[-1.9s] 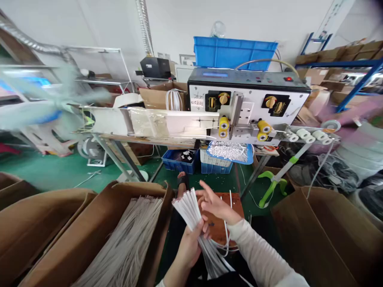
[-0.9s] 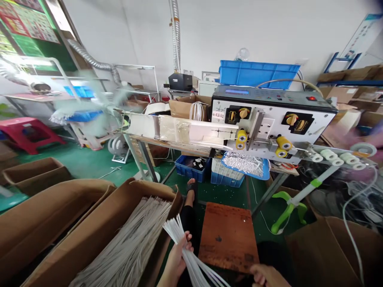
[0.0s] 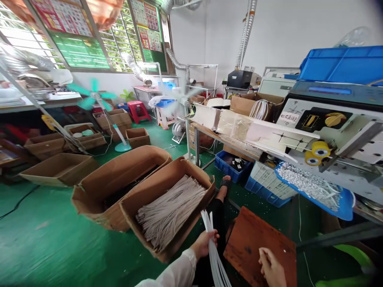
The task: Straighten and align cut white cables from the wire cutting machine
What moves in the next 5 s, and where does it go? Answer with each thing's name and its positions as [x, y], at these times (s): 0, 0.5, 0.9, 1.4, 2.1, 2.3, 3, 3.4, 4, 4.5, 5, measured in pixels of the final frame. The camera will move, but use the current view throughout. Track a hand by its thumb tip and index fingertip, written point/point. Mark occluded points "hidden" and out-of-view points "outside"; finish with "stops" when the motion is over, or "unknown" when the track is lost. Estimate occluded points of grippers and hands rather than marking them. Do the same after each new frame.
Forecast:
bundle of white cables: [213, 250] [212, 254] [211, 249] [210, 236] [208, 231] [213, 232] [226, 240] [228, 243] [234, 253] [253, 262] [253, 258]
few cut white cables: hidden hidden hidden hidden hidden hidden [260, 143] [263, 144] [256, 189] [271, 281] [275, 281]
left hand: [216, 231]/[216, 232] [215, 231]/[215, 233] [215, 232]/[214, 233] [219, 233]/[215, 232] [218, 229]/[214, 228] [219, 221]/[217, 221] [231, 227]/[230, 226] [233, 228]/[233, 226] [236, 224]/[237, 225] [260, 238]/[263, 238] [259, 240]/[265, 242]
right hand: [260, 252]/[258, 253] [258, 255]/[256, 258] [259, 252]/[256, 256] [260, 249]/[257, 254] [274, 195]/[269, 188] [279, 175]/[277, 168] [281, 155]/[281, 157] [284, 150]/[284, 150] [274, 198]/[261, 201] [258, 211]/[254, 217] [253, 210]/[249, 191]

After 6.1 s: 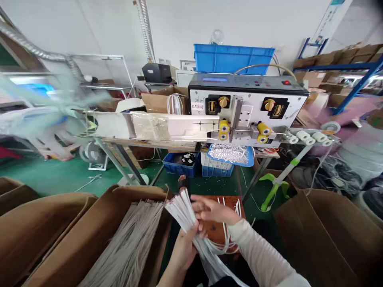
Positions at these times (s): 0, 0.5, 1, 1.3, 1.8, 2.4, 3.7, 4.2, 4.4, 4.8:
bundle of white cables: [200, 242] [192, 236] [186, 243] [188, 245] [188, 245] [189, 246] [202, 250] stops
few cut white cables: hidden hidden hidden hidden [187, 137] [187, 137] [217, 254] [217, 249] hidden hidden
left hand: [198, 221]/[200, 218] [181, 211]/[178, 208] [176, 218]/[175, 216] [185, 223]/[186, 220] [187, 226]/[190, 222] [188, 227]/[190, 222] [203, 223]/[207, 217] [204, 225]/[208, 219] [205, 227]/[209, 219] [206, 229]/[209, 221]
right hand: [201, 221]/[190, 201] outside/[237, 274] [260, 277]/[249, 262] [219, 205]/[214, 199] [206, 149]/[207, 146] [203, 140]/[205, 140] [192, 202]/[191, 207] [192, 202]/[187, 184] [193, 204]/[187, 192] [192, 205]/[186, 190]

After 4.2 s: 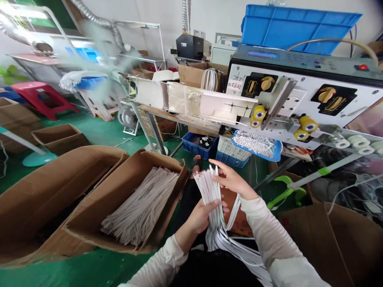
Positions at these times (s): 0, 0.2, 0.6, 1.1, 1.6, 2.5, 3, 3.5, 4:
few cut white cables: hidden hidden hidden hidden [220, 117] [220, 116] [218, 138] [233, 223] hidden
left hand: [220, 201]/[222, 197] [221, 202]/[223, 197] [221, 204]/[223, 199] [215, 205]/[215, 203] [214, 203]/[214, 201] [214, 203]/[214, 200] [212, 199]/[213, 196] [223, 202]/[225, 197] [227, 205]/[229, 199]
right hand: [212, 178]/[208, 161] [212, 180]/[208, 169] [211, 181]/[207, 166] [225, 157]/[223, 149] [236, 132]/[236, 129] [241, 117]/[237, 115] [242, 133]/[232, 131] [217, 178]/[215, 181] [219, 180]/[216, 170]

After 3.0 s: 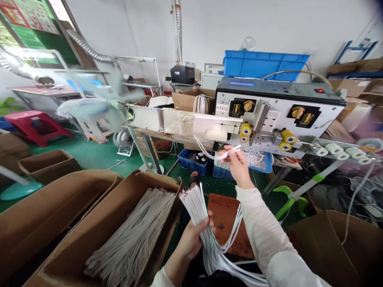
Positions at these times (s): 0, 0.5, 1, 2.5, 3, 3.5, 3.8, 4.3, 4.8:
bundle of white cables: [208, 239] [216, 241] [220, 243] [257, 152] [226, 151] [186, 180] [175, 198] [199, 260] [202, 250]
few cut white cables: [211, 156] [232, 242] hidden hidden hidden hidden hidden hidden hidden
left hand: [209, 218]/[211, 214] [221, 220]/[223, 215] [225, 223]/[227, 216] [270, 126]/[276, 125] [236, 137]/[237, 138] [190, 165]/[185, 167] [172, 181]/[167, 187] unknown
right hand: [231, 150]/[223, 148] [213, 195]/[211, 198] [216, 196]/[211, 187] [232, 206]/[230, 202] [231, 202]/[231, 200] [233, 203]/[231, 199] [231, 206]/[229, 205] [248, 217]/[247, 222] [232, 207]/[229, 211]

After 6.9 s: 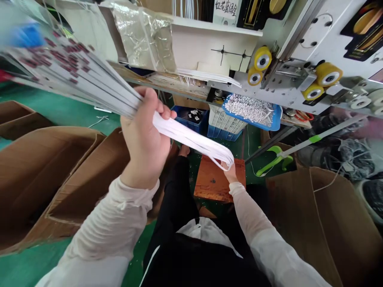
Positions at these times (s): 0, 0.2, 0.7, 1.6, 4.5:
bundle of white cables: [171, 129] [165, 138] [152, 146] [184, 223] [160, 201]
left hand: [153, 89]/[150, 96] [147, 100]/[139, 110] [135, 114]/[127, 125] [93, 221]/[93, 219] [171, 195]/[181, 183]

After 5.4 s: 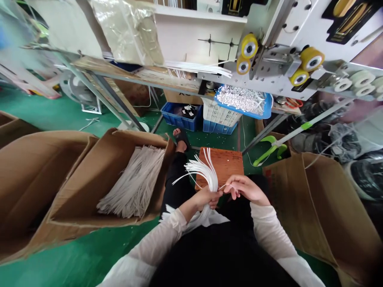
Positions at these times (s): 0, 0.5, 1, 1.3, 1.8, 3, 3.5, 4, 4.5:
bundle of white cables: [211, 195] [211, 198] [209, 195] [212, 199] [214, 197] [217, 189] [217, 191] [215, 190] [213, 189]
thin tie wire: [221, 188] [216, 185] [199, 192] [217, 193] [210, 189] [217, 186] [217, 187] [217, 189] [214, 185]
left hand: [225, 192]/[221, 195] [219, 182]/[220, 196] [215, 180]/[216, 194] [227, 198]/[219, 197] unknown
right hand: [230, 184]/[228, 187] [215, 175]/[213, 177] [205, 187]/[204, 187] [224, 192]/[224, 195] [213, 193]/[213, 191] [214, 191]/[215, 190] [216, 193]/[217, 194] [221, 192]/[226, 194] [215, 190]/[215, 190]

